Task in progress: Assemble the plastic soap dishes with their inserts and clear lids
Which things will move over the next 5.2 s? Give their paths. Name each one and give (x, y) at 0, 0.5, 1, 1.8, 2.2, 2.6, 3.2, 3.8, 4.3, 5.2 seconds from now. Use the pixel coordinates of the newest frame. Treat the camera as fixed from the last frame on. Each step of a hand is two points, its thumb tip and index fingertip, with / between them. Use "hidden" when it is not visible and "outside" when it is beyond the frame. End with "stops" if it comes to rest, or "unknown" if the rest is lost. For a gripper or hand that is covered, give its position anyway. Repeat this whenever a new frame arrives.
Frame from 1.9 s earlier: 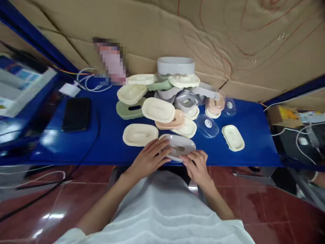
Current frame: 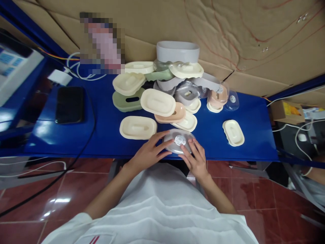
grey slotted soap dish: (178, 143) (239, 125) (255, 118) stops
clear lid with sticker: (179, 141) (242, 121) (257, 116) stops
cream oval tray: (138, 127) (138, 126) (159, 137) (159, 139) (156, 144) hidden hidden hidden hidden hidden
peach slotted soap dish: (172, 114) (172, 114) (172, 114) (170, 114) (166, 131) (158, 141) (165, 141) stops
clear lid with sticker: (232, 100) (232, 100) (232, 100) (232, 100) (232, 100) (232, 100) (232, 100) (232, 101) (231, 111) (189, 137)
left hand: (170, 151)/(175, 140) (142, 144)/(146, 134) (153, 150)/(160, 145) (153, 150)/(156, 148) (152, 151)/(150, 137) (149, 151)/(154, 142) (157, 151)/(162, 143) (157, 150)/(162, 142) (157, 151)/(161, 142) (160, 151)/(155, 128)
right hand: (182, 155)/(180, 146) (232, 135)/(252, 126) (247, 127)/(255, 122) (179, 123)/(175, 115) (172, 147)/(168, 141) (168, 153)/(163, 147) (198, 105)/(194, 98) (226, 106)/(236, 98) (231, 121)/(235, 116) (190, 148)/(192, 136)

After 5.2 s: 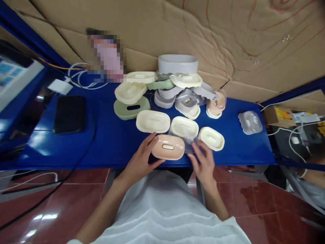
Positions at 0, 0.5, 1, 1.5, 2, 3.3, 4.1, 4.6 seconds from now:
peach slotted soap dish: (168, 147) (166, 149) (166, 148) (194, 141) (231, 123) stops
clear lid with sticker: (190, 144) (168, 148) (167, 147) (197, 140) (233, 121) (233, 124) stops
cream oval tray: (153, 121) (153, 121) (153, 121) (153, 121) (156, 137) (166, 146) hidden hidden
peach slotted soap dish: (216, 104) (216, 104) (216, 104) (216, 104) (216, 104) (201, 134) (162, 145) (154, 139)
left hand: (162, 159)/(157, 137) (159, 160)/(160, 145) (160, 162)/(157, 146) (158, 158)/(158, 143) (150, 148)/(153, 144) (157, 154)/(161, 143) (152, 155)/(157, 150) (148, 151)/(149, 146)
right hand: (192, 155)/(194, 143) (176, 163)/(169, 156) (176, 162)/(169, 156) (195, 154)/(203, 142) (220, 126)/(221, 116) (206, 150)/(204, 142) (175, 157)/(168, 149) (201, 96)/(202, 83)

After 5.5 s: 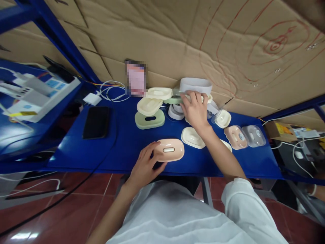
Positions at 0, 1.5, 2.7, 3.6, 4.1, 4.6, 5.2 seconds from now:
peach slotted soap dish: (169, 150) (172, 152) (201, 165) (234, 145) stops
clear lid with sticker: hidden (172, 150) (202, 164) (235, 144) (238, 145) stops
cream oval tray: (226, 146) (226, 146) (226, 146) (202, 156) (192, 156) (172, 156) (192, 154)
grey slotted soap dish: (197, 116) (197, 116) (197, 116) (197, 116) (197, 116) (195, 118) (196, 144)
left hand: (163, 160)/(164, 156) (165, 164)/(165, 148) (190, 174)/(194, 158) (179, 165)/(184, 162) (176, 170)/(178, 169) (158, 169)/(160, 169) (184, 165)/(184, 155)
right hand: (183, 102)/(181, 93) (178, 165)/(168, 162) (201, 180)/(213, 157) (222, 140)/(228, 130) (220, 123)/(226, 118) (194, 125)/(194, 115) (185, 160)/(184, 148)

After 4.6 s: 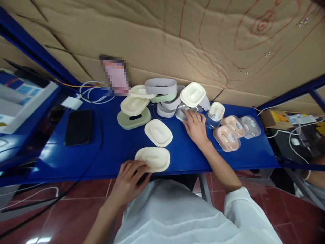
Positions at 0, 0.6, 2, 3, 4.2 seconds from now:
cream oval tray: (152, 159) (172, 156) hidden hidden hidden
grey slotted soap dish: (185, 115) (186, 142) (173, 158) (174, 160) (252, 149)
clear lid with sticker: hidden (186, 107) (186, 107) (175, 158) (253, 146)
cream oval tray: (191, 120) (191, 120) (191, 120) (191, 120) (184, 134)
left hand: (148, 171)/(150, 171) (176, 164)/(174, 154) (163, 171)/(164, 160) (166, 171)/(166, 150) (196, 157)/(201, 146)
right hand: (184, 121)/(184, 112) (176, 159)/(174, 147) (190, 144)/(182, 137) (176, 178)/(170, 163) (245, 147)/(260, 144)

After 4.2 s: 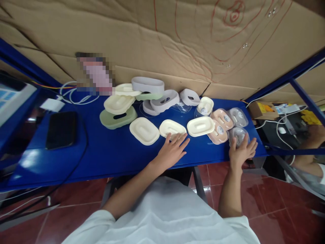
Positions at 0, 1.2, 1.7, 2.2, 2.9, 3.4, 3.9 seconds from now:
cream oval tray: (144, 131) (135, 140) (131, 140) (107, 143) stops
grey slotted soap dish: (239, 139) (227, 134) stops
cream oval tray: (173, 129) (163, 148) (159, 152) (148, 146) (147, 148) (137, 143) (137, 143)
grey slotted soap dish: (190, 97) (192, 93) (182, 126) (175, 132) (173, 132) (174, 131) (177, 145)
clear lid with sticker: (183, 106) (183, 106) (183, 106) (183, 106) (184, 102) (187, 131) (177, 142)
left hand: (185, 151)/(190, 140) (151, 161)/(159, 159) (152, 163)/(155, 160) (157, 155)/(163, 147) (166, 156)/(167, 142) (167, 147)/(168, 140) (167, 151)/(173, 142)
right hand: (233, 138)/(247, 134) (192, 107)/(192, 98) (174, 135)/(174, 125) (175, 144)/(168, 137) (176, 108)/(182, 97) (193, 143)/(191, 131) (177, 163)/(175, 150)

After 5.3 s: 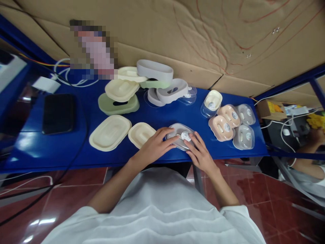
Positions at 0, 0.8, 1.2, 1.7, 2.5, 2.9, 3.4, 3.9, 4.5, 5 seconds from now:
cream oval tray: (110, 132) (110, 132) (110, 132) (110, 132) (110, 132) (110, 132) (110, 132) (114, 132) (112, 140) (112, 140)
cream oval tray: (142, 135) (142, 135) (144, 136) (144, 136) (154, 135) (160, 134) (154, 132) (151, 132) (154, 142) (159, 138)
grey slotted soap dish: (181, 137) (196, 126) (234, 98) stops
clear lid with sticker: (183, 136) (198, 124) (236, 95) stops
clear lid with sticker: (210, 106) (210, 106) (210, 106) (210, 106) (188, 121) (186, 127) stops
cream oval tray: (213, 100) (213, 100) (213, 100) (213, 100) (205, 107) (200, 111) (200, 108) (168, 127) (175, 120) (175, 121)
left hand: (174, 145)/(179, 137) (171, 147)/(178, 137) (159, 149)/(163, 144) (159, 149)/(163, 144) (160, 149)/(165, 139) (154, 145)/(161, 139) (146, 145)/(152, 139) (122, 146)/(127, 137) (148, 154)/(150, 151) (148, 147)/(151, 141)
right hand: (187, 151)/(185, 141) (196, 139)/(204, 120) (232, 87)/(248, 93) (228, 89)/(234, 94) (192, 110)/(196, 105) (195, 115)/(193, 110) (194, 123)/(190, 113) (181, 145)/(167, 138) (184, 137)/(174, 128) (187, 136)/(175, 130)

